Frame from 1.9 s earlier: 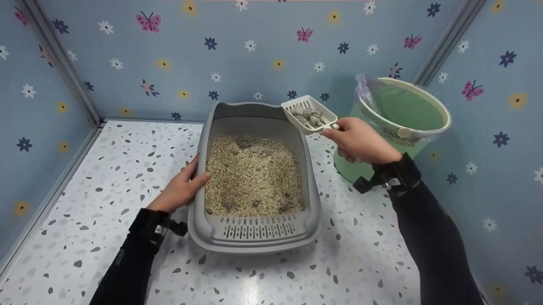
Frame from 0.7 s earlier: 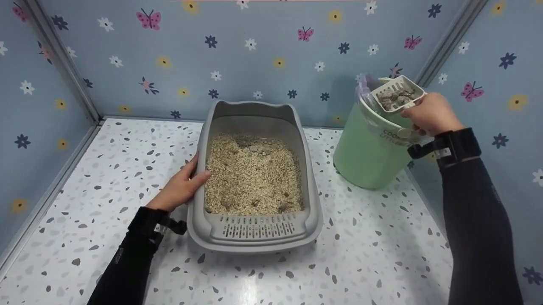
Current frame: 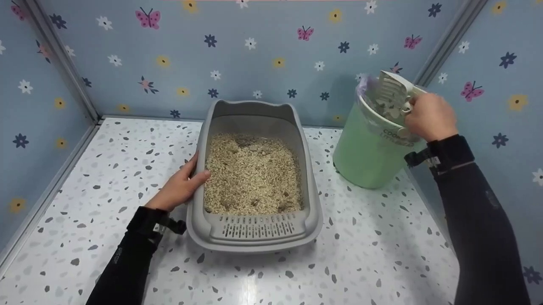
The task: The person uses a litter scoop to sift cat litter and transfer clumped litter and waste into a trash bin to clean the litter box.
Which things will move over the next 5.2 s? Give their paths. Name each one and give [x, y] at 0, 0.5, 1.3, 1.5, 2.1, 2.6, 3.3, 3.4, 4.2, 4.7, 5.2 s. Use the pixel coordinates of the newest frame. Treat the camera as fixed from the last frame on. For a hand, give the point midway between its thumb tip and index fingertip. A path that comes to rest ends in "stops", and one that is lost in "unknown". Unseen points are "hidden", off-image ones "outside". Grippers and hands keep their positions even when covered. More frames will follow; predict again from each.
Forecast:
white slotted litter scoop: [395, 93] [395, 84] [281, 159] [281, 170] [290, 183] [293, 195] [280, 196] [274, 196] [243, 199] [231, 196] [230, 195]
right hand: [408, 115] [406, 106] [302, 156] [301, 161] [291, 163] [292, 168] [290, 181] [285, 185] [255, 195] [245, 193] [244, 191]

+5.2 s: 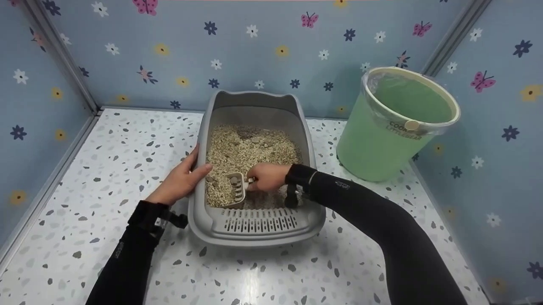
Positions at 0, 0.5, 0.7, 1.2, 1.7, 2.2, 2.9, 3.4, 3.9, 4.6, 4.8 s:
white slotted litter scoop: [232, 188] [230, 182] [228, 180] [228, 180] [226, 180] [234, 160] [248, 130] [259, 128] [264, 125] [268, 121] [267, 121]
right hand: [246, 184] [242, 177] [241, 175] [241, 175] [241, 175] [250, 163] [260, 150] [266, 151] [268, 148] stops

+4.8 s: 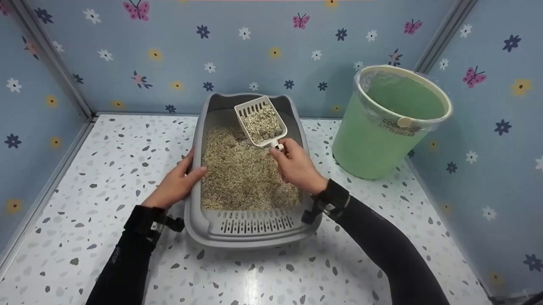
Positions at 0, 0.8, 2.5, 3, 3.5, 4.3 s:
white slotted litter scoop: [261, 122] [260, 118] hidden hidden [261, 157] [270, 147]

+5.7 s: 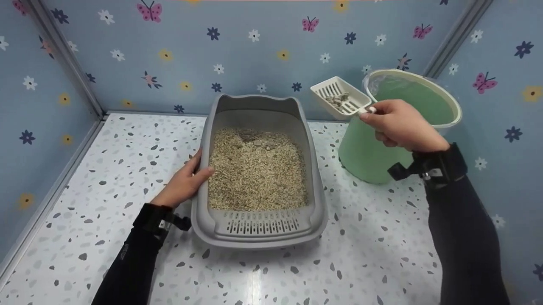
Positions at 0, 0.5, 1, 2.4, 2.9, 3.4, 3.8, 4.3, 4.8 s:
white slotted litter scoop: [342, 97] [394, 79] [405, 90] [358, 90] [295, 136] [285, 159] [287, 155] [291, 151] [294, 148]
right hand: [354, 118] [395, 100] [409, 112] [372, 110] [317, 139] [293, 143] [288, 132] [285, 135] [290, 128]

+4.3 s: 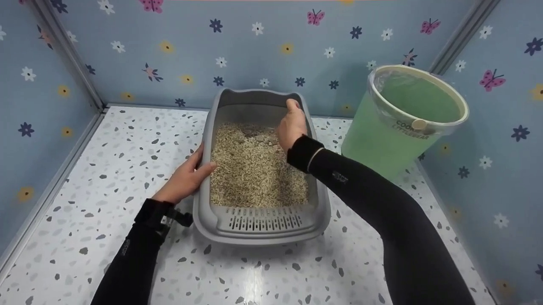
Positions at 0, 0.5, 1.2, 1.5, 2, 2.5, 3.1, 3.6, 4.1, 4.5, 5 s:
white slotted litter scoop: [294, 148] [297, 144] [286, 134] [284, 134] [280, 135] [279, 135] [256, 136] [244, 138] [236, 138] [236, 141] [234, 142]
right hand: [288, 131] [293, 124] [289, 114] [288, 114] [287, 113] [285, 115] [266, 126] [253, 133] [247, 134] [251, 137] [251, 138]

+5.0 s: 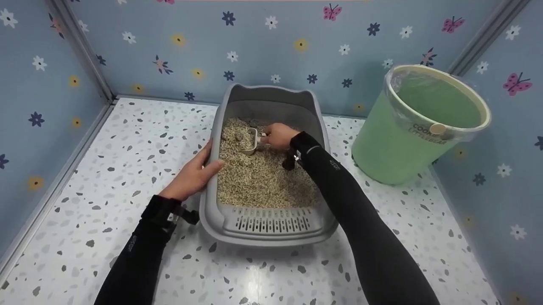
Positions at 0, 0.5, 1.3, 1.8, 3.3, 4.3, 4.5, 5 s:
white slotted litter scoop: [243, 139] [242, 141] [240, 141] [239, 142] [239, 142] [240, 137] [250, 133] [271, 124]
right hand: [260, 136] [260, 137] [258, 138] [259, 140] [257, 141] [257, 141] [268, 137] [282, 142]

